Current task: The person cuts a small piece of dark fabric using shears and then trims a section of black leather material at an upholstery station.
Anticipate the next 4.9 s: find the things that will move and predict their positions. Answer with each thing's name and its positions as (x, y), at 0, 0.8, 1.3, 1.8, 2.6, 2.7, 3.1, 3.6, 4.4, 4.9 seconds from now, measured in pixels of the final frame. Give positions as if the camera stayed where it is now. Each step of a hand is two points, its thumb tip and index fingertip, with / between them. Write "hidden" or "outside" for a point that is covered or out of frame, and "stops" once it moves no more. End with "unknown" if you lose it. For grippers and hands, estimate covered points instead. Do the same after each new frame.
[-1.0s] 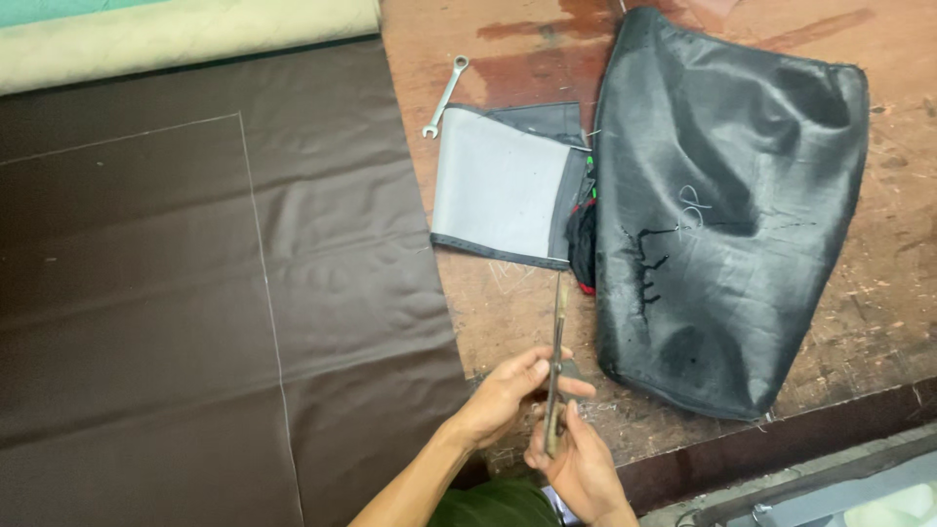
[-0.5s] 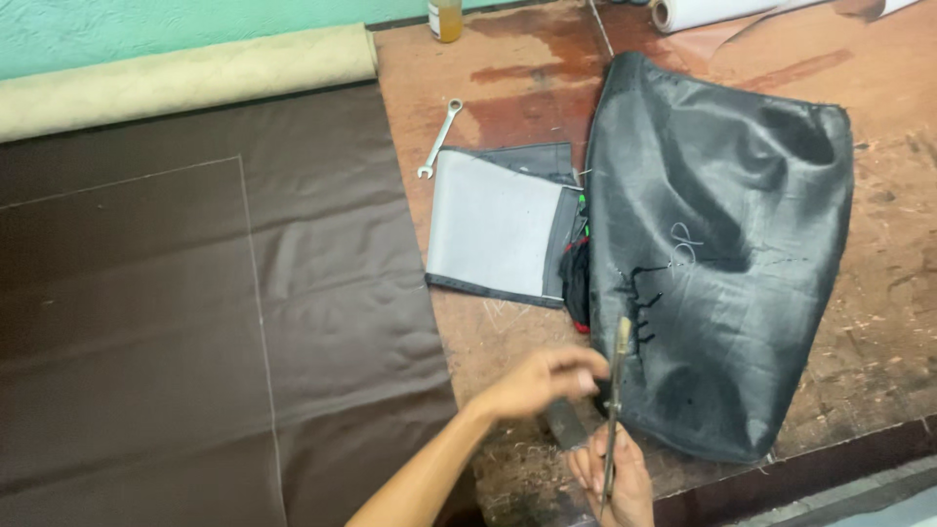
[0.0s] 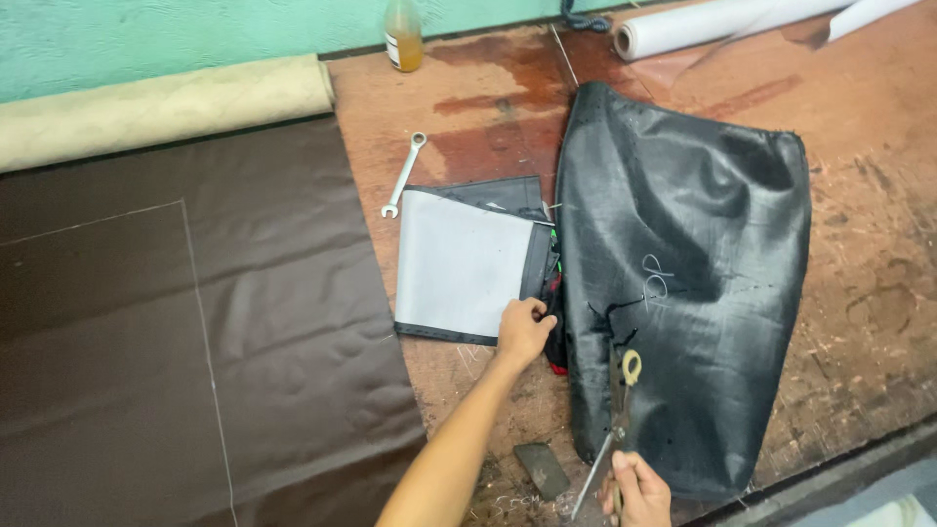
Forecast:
large metal shears with brass handles: (618, 429) (554, 434) (590, 469) (551, 473) (585, 486) (601, 480) (590, 465) (594, 459) (608, 447) (735, 428)
small black and red cloth: (555, 328) (511, 392) (500, 409) (528, 445) (501, 394) (505, 402) (554, 522) outside (555, 525) outside
left hand: (552, 318)/(541, 311) (493, 375)/(495, 371) (496, 403)/(487, 394) (539, 444)/(530, 427) (507, 377)/(503, 363) (508, 405)/(508, 389) (558, 498)/(557, 468) outside/(567, 515) (558, 472)/(565, 450) (544, 470)/(553, 453)
right hand: (618, 456)/(608, 476) (554, 464)/(559, 487) (589, 508)/(601, 519) (556, 508)/(574, 519) (584, 526)/outside (597, 515)/outside (583, 499)/(594, 510) (590, 498)/(593, 508) (610, 483)/(603, 499) (728, 451)/(711, 453)

